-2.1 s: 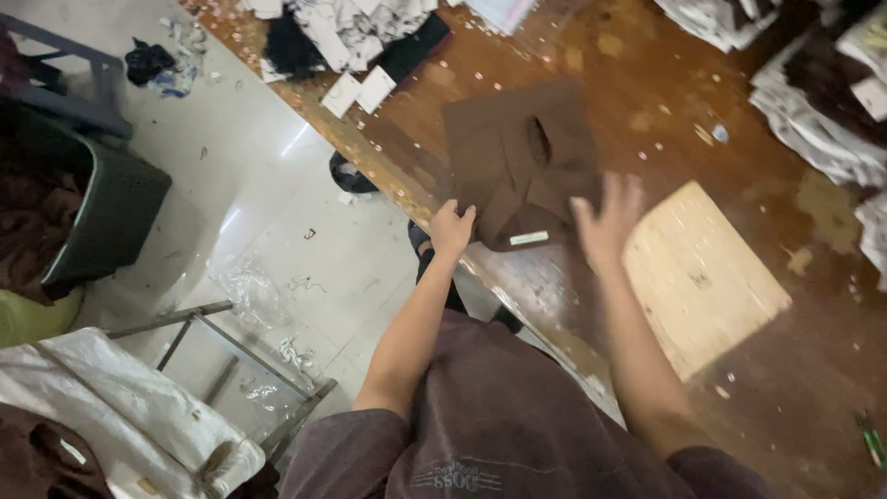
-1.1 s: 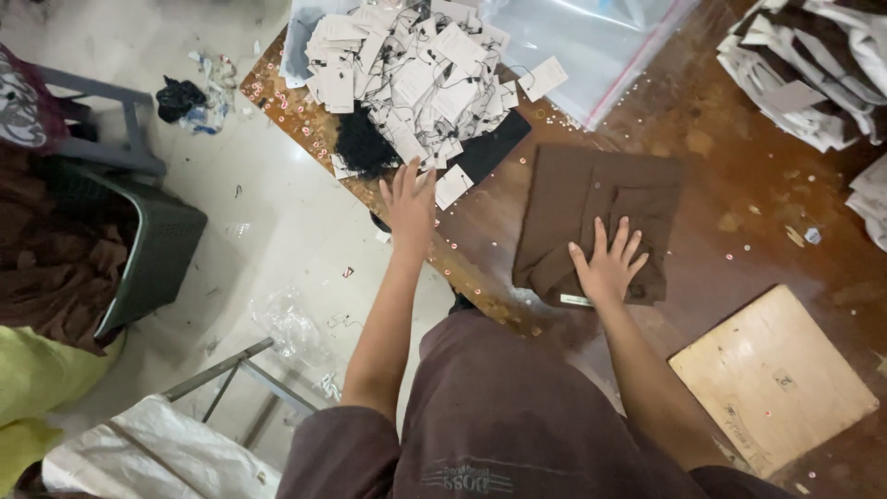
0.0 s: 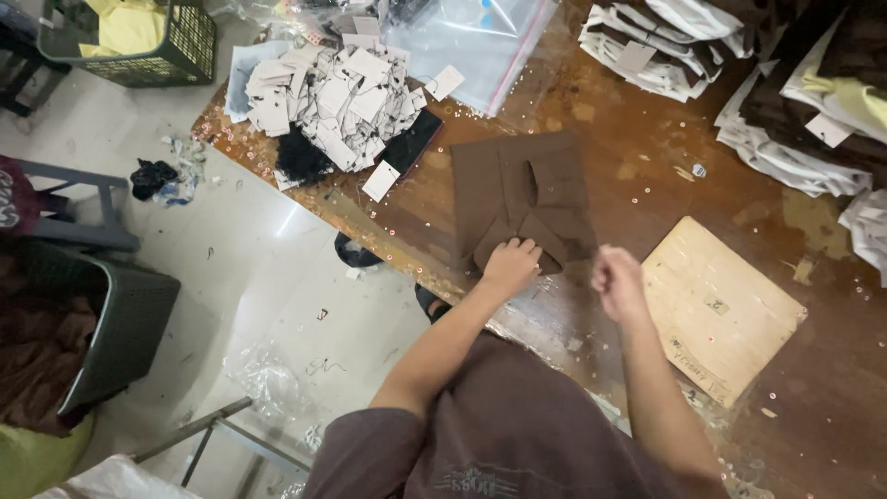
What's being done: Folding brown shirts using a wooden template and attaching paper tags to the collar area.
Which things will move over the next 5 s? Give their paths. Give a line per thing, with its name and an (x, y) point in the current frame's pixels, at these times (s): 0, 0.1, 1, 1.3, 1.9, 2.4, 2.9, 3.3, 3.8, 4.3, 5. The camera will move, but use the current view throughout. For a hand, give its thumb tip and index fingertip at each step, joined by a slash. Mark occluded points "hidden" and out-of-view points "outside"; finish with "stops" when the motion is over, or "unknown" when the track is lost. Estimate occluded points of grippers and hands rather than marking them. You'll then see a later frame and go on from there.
white paper tag: (591, 274) (607, 280) (569, 288) (566, 289) hidden hidden (534, 308) (528, 309) (526, 309) (523, 297) (522, 306)
left hand: (536, 270)/(537, 254) (530, 266)/(530, 258) (529, 266)/(529, 271) (529, 268)/(533, 269) (528, 256)/(526, 255) (519, 244)/(519, 232) (529, 275)/(542, 254) (525, 280)/(543, 258) (526, 276)/(544, 255) (534, 272)/(542, 264) (534, 270)/(540, 260)
right hand: (603, 253)/(606, 258) (561, 273)/(561, 269) (528, 283)/(527, 284) (527, 277)/(527, 275) (533, 288)/(534, 277) (556, 292)/(554, 282) (541, 301)/(539, 300) (540, 283)/(538, 280) (538, 281)/(535, 278) (539, 277)/(537, 275) (530, 306)/(537, 308)

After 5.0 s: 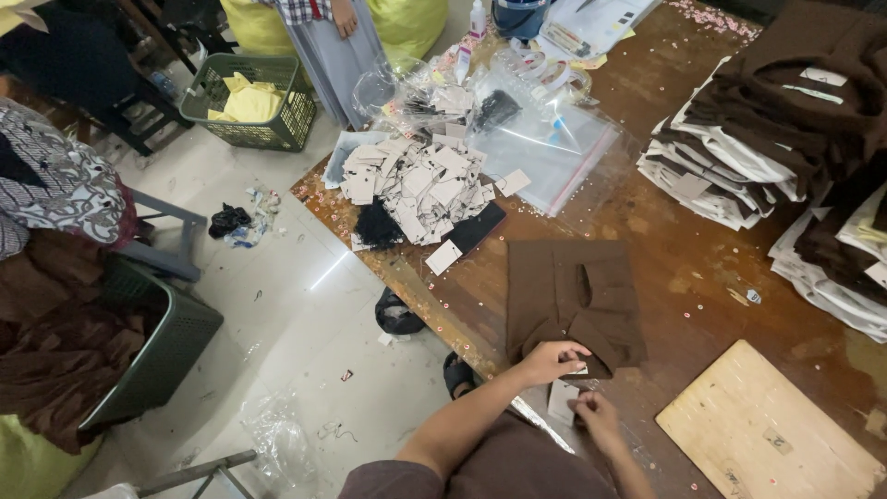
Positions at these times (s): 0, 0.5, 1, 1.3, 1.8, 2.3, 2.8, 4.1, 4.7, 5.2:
brown collared shirt: (572, 305) (570, 303) (579, 305) (579, 306) (582, 273) (572, 263) (573, 363) outside outside outside
white paper tag: (563, 401) (748, 326) outside stops
left hand: (583, 364)/(589, 355) (557, 345)/(562, 334) (555, 358)/(551, 337) (545, 346)/(548, 326) (539, 297)/(546, 277) (537, 292)/(549, 267) (568, 395)/(565, 376) outside outside (744, 281)/(725, 244)
right hand: (571, 402)/(578, 406) (595, 339)/(587, 320) (573, 360)/(588, 335) (565, 353)/(582, 330) (559, 299)/(577, 279) (578, 301)/(582, 277) (600, 413)/(613, 395) outside outside outside

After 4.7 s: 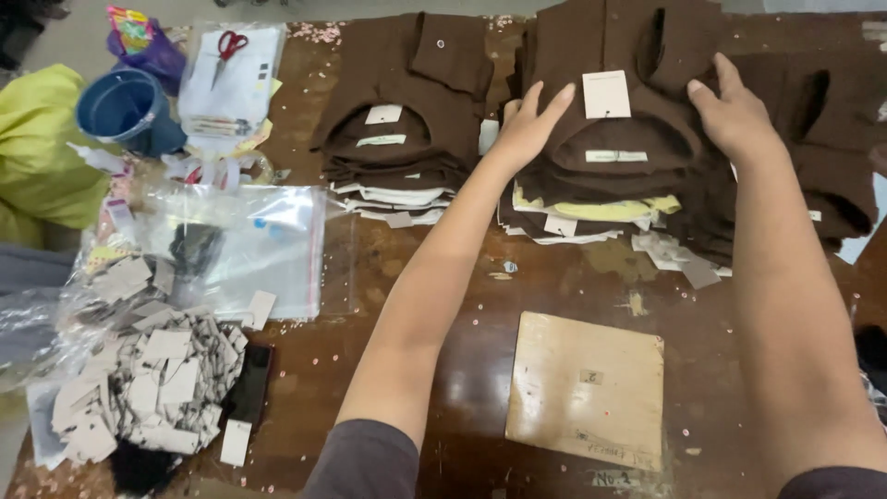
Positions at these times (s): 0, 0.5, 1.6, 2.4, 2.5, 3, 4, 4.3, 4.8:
brown collared shirt: (621, 94) (623, 70) stops
left hand: (570, 85)/(543, 77) (451, 335)/(426, 298) outside outside outside outside outside outside outside
right hand: (700, 81)/(722, 52) (626, 284)/(659, 258) outside outside outside outside outside outside outside

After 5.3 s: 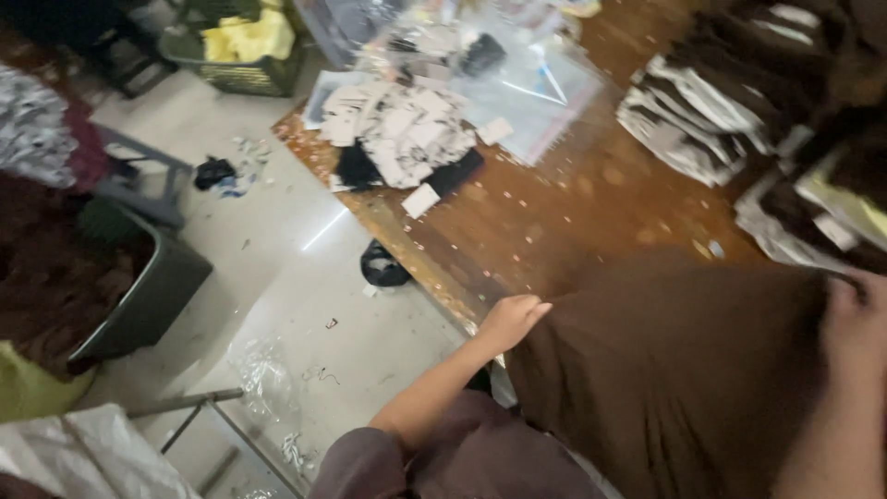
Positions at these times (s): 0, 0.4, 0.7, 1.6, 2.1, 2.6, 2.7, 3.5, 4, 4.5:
brown collared shirt: (672, 374) (634, 297) (627, 317) (627, 317) (627, 317) (627, 317) (627, 317) (627, 317) (623, 342) (636, 359)
square wooden folding board: hidden hidden hidden hidden (817, 444) (858, 466) (710, 383) (531, 262) (522, 249) (522, 249)
left hand: (547, 307)/(526, 318) (479, 276)/(471, 251) (555, 268)/(563, 247) (653, 359)/(665, 342) (667, 383)/(680, 355) (554, 309)/(566, 294) (508, 292)/(517, 278) (459, 238)/(461, 219) (450, 345)/(451, 337) (511, 273)/(502, 241)

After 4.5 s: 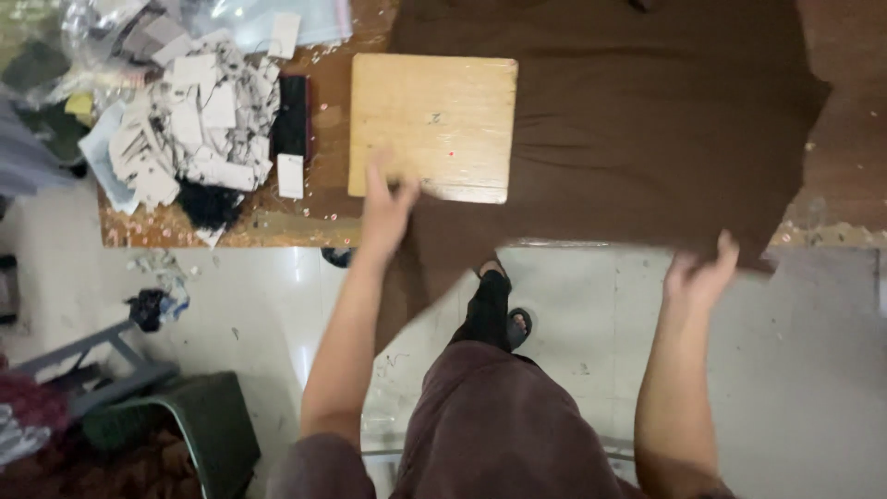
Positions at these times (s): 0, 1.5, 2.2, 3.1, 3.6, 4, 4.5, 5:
brown collared shirt: (603, 132) (610, 70) (599, 83) (582, 135) (572, 133) (576, 137) (576, 137) (582, 143)
left hand: (415, 173)/(380, 149) (434, 136)/(430, 133) outside (427, 147)/(422, 139) (428, 120)/(449, 138) (429, 159)/(422, 140) (549, 172)/(537, 152) (776, 226)/(761, 178)
right hand: (719, 229)/(729, 224) (735, 84)/(761, 71) outside (628, 87)/(643, 68) (536, 13)/outside (463, 101)/(473, 68) (720, 88)/(750, 65) (779, 90)/(810, 53)

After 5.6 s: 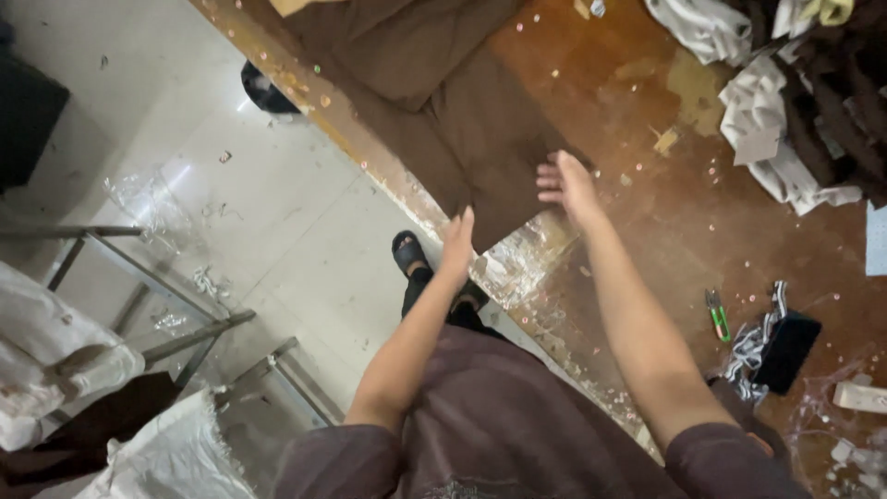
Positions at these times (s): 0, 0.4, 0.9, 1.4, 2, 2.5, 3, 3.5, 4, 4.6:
brown collared shirt: (450, 118) (445, 113) (409, 59) (362, 17) outside (392, 47) (411, 51) (416, 58) (385, 16) outside
square wooden folding board: (294, 4) (294, 4) (294, 4) (294, 4) (389, 14) (412, 159) (490, 153) (595, 153) (594, 145) (594, 145)
left hand: (474, 218)/(476, 225) (466, 221)/(459, 214) (437, 166)/(444, 159) outside/(280, 19) (237, 12)/outside (339, 117)/(328, 108) (376, 132)/(373, 134) (374, 124)/(370, 131) (314, 65)/(312, 66) outside
right hand: (559, 161)/(556, 159) (549, 221)/(534, 195) (487, 107)/(489, 106) outside outside (429, 75)/(435, 67) (486, 167)/(487, 172) (584, 180)/(621, 177) (345, 58)/(367, 29) outside

